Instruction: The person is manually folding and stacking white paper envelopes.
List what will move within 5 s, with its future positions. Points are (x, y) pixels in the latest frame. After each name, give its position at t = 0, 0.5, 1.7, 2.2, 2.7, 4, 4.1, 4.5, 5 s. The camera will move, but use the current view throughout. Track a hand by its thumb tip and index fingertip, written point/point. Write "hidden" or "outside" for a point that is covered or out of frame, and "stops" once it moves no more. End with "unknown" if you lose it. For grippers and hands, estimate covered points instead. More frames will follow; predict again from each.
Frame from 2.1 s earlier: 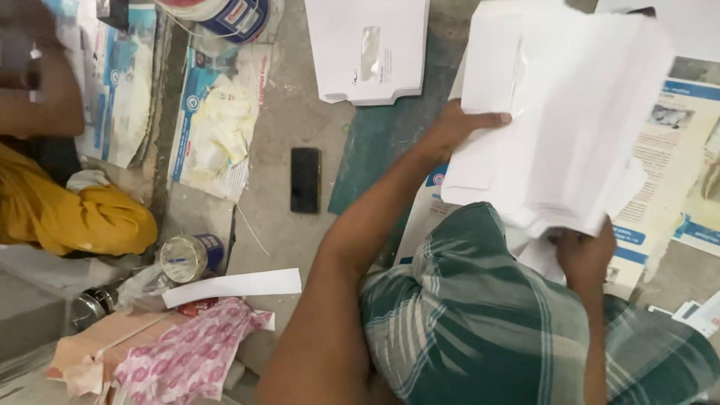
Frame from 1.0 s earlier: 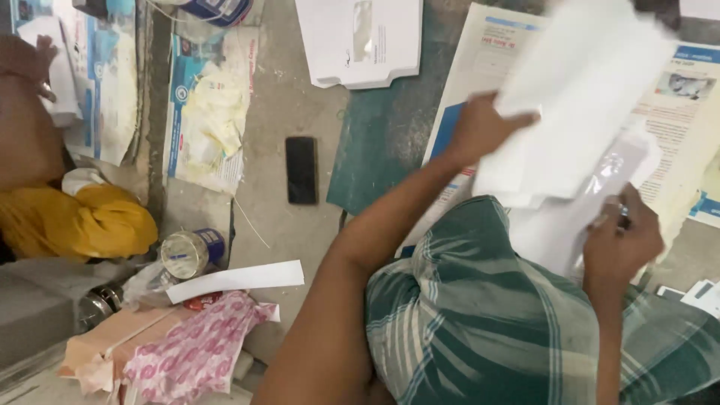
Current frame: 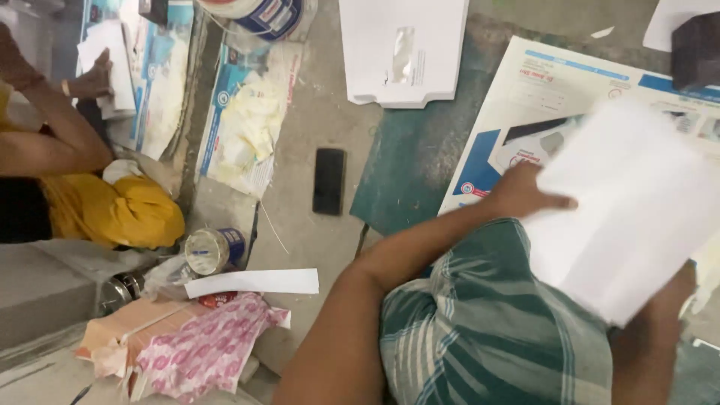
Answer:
bunch of unfolded white envelope blanks: (624, 208) (601, 217) (597, 211) (521, 144) (520, 158) (569, 135) (580, 185) (588, 198) (596, 185)
left hand: (567, 203)/(560, 175) (556, 197)/(547, 172) (577, 194)/(569, 172) (500, 150)/(489, 132) (502, 163)/(492, 145) (554, 157)/(524, 136) (571, 184)/(557, 140) (558, 183)/(547, 140) (556, 174)/(534, 145)
right hand: (659, 210)/(651, 212) (668, 228)/(658, 223) (672, 242)/(651, 227) (677, 238)/(667, 220) (594, 245)/(636, 220) (671, 241)/(660, 208) (685, 232)/(669, 205) (666, 234)/(668, 215) (657, 225)/(662, 214)

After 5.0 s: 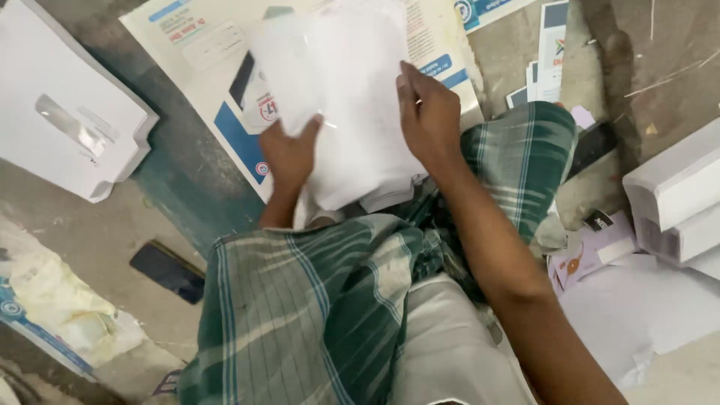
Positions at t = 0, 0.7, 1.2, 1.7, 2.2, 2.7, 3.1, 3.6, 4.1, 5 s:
bunch of unfolded white envelope blanks: (338, 101) (354, 135) (356, 114) (258, 98) (283, 104) (362, 141) (340, 131) (362, 121) (284, 94) (206, 42)
left hand: (303, 121)/(269, 111) (319, 137)/(291, 119) (315, 124)/(293, 114) (262, 117)/(256, 114) (279, 135)/(257, 118) (318, 143)/(287, 119) (314, 132)/(294, 128) (324, 127)/(298, 119) (271, 111)/(263, 120) (219, 71)/(200, 91)
right hand: (399, 91)/(399, 76) (413, 103)/(407, 89) (409, 101)/(412, 87) (382, 133)/(381, 101) (385, 133)/(380, 110) (407, 104)/(403, 89) (409, 109)/(404, 108) (413, 96)/(412, 93) (387, 124)/(387, 97) (376, 121)/(375, 89)

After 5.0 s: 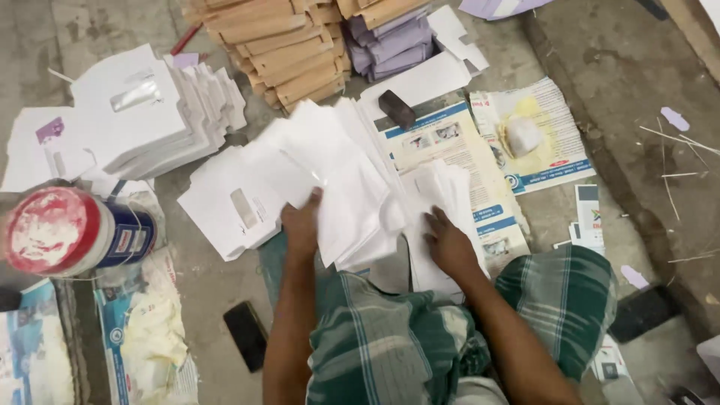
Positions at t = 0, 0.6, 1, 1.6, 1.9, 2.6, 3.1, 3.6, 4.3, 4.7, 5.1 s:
bunch of unfolded white envelope blanks: (332, 180) (412, 224) (413, 225) (330, 180) (300, 208) (187, 257) (188, 253) (294, 221) (494, 164) (530, 168) (403, 197)
single white window envelope: hidden hidden hidden hidden hidden hidden (119, 270) (119, 270) (190, 237) (401, 209) hidden
left hand: (335, 195)/(318, 205) (382, 210)/(358, 207) (386, 229)/(369, 222) (359, 213)/(345, 214) (349, 220)/(333, 210) (190, 267)/(190, 261) (211, 259)/(229, 262) (281, 246)/(278, 248) (259, 272)/(259, 272) (387, 248)/(385, 257) (365, 233)/(379, 224)
right hand: (426, 239)/(427, 219) (449, 212)/(445, 207) (446, 212)/(456, 202) (424, 238)/(431, 217) (432, 250)/(432, 219) (379, 241)/(386, 212) (387, 250)/(389, 230) (342, 259)/(346, 240) (502, 203)/(524, 188) (547, 217)/(569, 206) (432, 235)/(439, 230)

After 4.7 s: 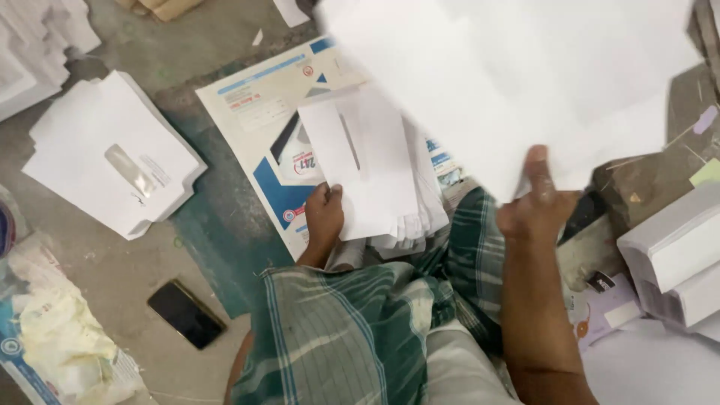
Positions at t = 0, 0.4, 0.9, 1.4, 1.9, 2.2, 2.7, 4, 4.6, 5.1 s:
bunch of unfolded white envelope blanks: (518, 79) (350, 127) (305, 143) (222, 136) (221, 128) (333, 158) (348, 163) (337, 143) hidden hidden
stack of folded white envelopes: (411, 186) (411, 186) (411, 186) (411, 186) (411, 186) (411, 186) (411, 186) (411, 186) (384, 163) (380, 156)
left hand: (338, 188)/(336, 198) (309, 178)/(324, 163) (301, 168)/(302, 172) (268, 163)/(270, 158) (249, 161)/(246, 163) (307, 168)/(305, 183) (334, 165)/(330, 173) (313, 149)/(295, 139) (351, 141)/(308, 124) (396, 171)/(367, 107)
right hand: (539, 147)/(561, 128) (392, 173)/(398, 163) (404, 175)/(410, 151) (385, 157)/(379, 138) (376, 169)/(372, 137) (378, 155)/(381, 139) (381, 153)/(380, 138) (382, 149)/(383, 118) (403, 192)/(433, 155) (394, 112)/(402, 52)

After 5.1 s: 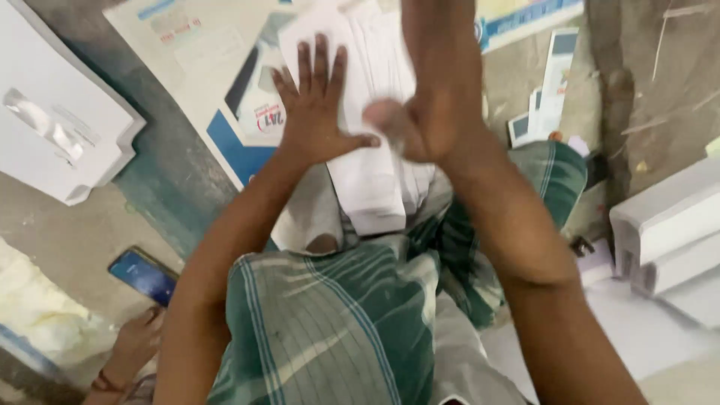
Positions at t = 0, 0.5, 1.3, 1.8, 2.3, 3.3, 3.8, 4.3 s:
stack of folded white envelopes: (360, 118) (368, 113) (392, 176) (410, 203) (368, 273) (204, 230) (243, 179) (232, 186)
left hand: (380, 135)/(346, 49) (375, 132)/(333, 43) (348, 150)/(296, 104) (346, 154)/(310, 110) (304, 66)/(320, 40) (139, 106)/(168, 44) (122, 105)/(179, 50) (138, 115)/(142, 54)
right hand: (376, 79)/outside (335, 111)/(334, 57) (357, 172)/(402, 114) (363, 172)/(392, 110) (365, 205)/(347, 169) (434, 49)/outside (443, 48)/(389, 7) (395, 69)/(412, 14)

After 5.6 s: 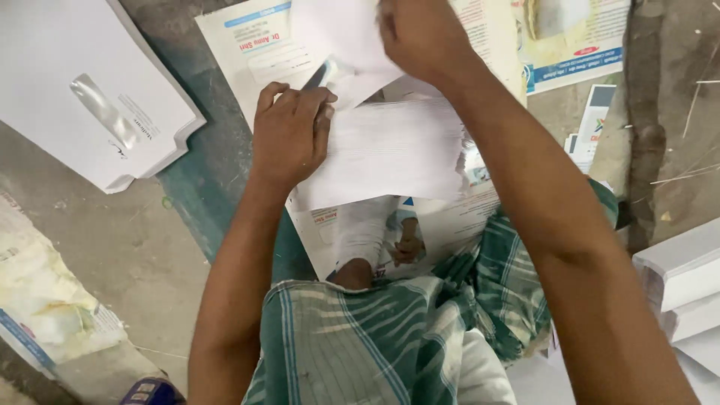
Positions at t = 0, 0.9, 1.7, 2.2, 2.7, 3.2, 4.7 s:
stack of folded white envelopes: (380, 152) (376, 144) (383, 118) (371, 135) (364, 99) (360, 116) (377, 137)
single folded white envelope: (354, 45) (403, 75) hidden hidden hidden hidden hidden
left hand: (326, 109)/(328, 99) (361, 89)/(351, 53) (365, 86)/(346, 36) (337, 146)/(330, 75) (259, 115)/(257, 83) (229, 126)/(269, 87) (370, 162)/(357, 98)
right hand: (384, 22)/(389, 23) (406, 165)/(392, 123) (412, 158)/(383, 127) (398, 165)/(405, 86) (497, 50)/(458, 15) (478, 69)/(429, 55) (393, 148)/(394, 104)

